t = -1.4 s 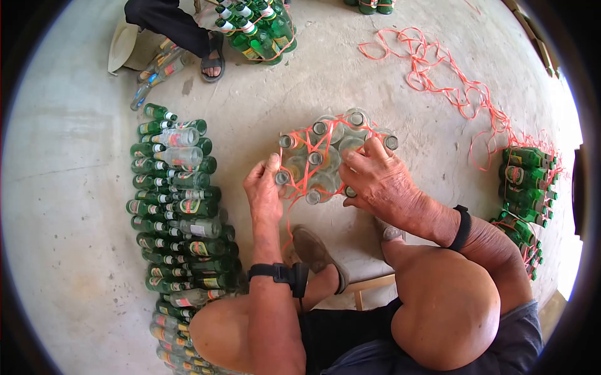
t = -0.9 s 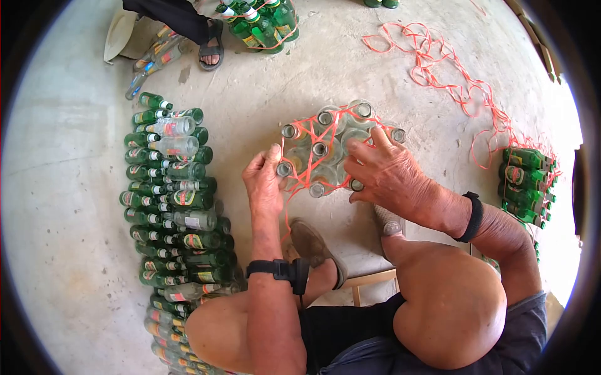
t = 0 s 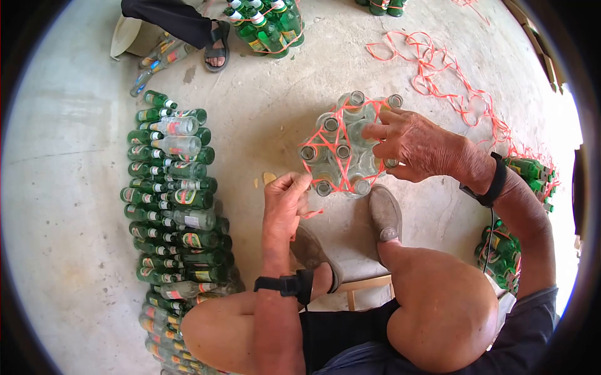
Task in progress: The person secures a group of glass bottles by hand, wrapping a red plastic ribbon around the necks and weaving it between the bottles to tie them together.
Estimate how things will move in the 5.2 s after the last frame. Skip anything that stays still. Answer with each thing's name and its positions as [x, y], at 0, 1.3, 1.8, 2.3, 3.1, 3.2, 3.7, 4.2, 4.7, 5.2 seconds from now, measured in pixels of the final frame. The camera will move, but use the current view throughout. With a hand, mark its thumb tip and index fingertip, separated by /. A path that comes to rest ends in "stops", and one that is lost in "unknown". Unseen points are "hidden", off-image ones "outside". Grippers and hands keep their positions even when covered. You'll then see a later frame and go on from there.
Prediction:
red plastic ribbon: [309, 172] [312, 167] [314, 164] [317, 159] [311, 167] [311, 168] [307, 173] [306, 178] [309, 172] [309, 166]
left hand: [308, 176]/[304, 185] [306, 158]/[305, 167] [308, 150]/[308, 160] [311, 142]/[310, 151] [302, 154]/[300, 163] [300, 156]/[299, 165] [300, 169]/[298, 177] [300, 177]/[300, 180] [305, 171]/[306, 174] [309, 161]/[311, 160]
right hand: [394, 167]/[393, 157] [359, 205]/[354, 184] [350, 185]/[354, 181] [351, 188]/[353, 183] [353, 188]/[353, 184] [352, 189]/[352, 185] [352, 188]/[352, 184] [351, 190]/[354, 184] [349, 195]/[349, 184] [331, 171]/[326, 166]

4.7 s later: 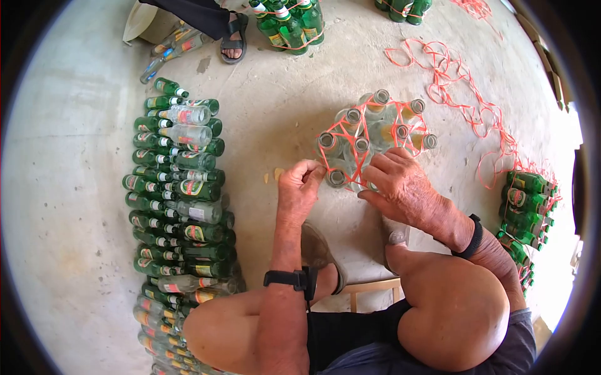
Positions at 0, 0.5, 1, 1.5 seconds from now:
left hand: [324, 168]/[324, 171] [329, 159]/[330, 158] [334, 153]/[336, 155] [334, 154]/[339, 156]
right hand: [369, 195]/[371, 183] [353, 169]/[350, 163] [341, 166]/[340, 164] [344, 167]/[341, 164]

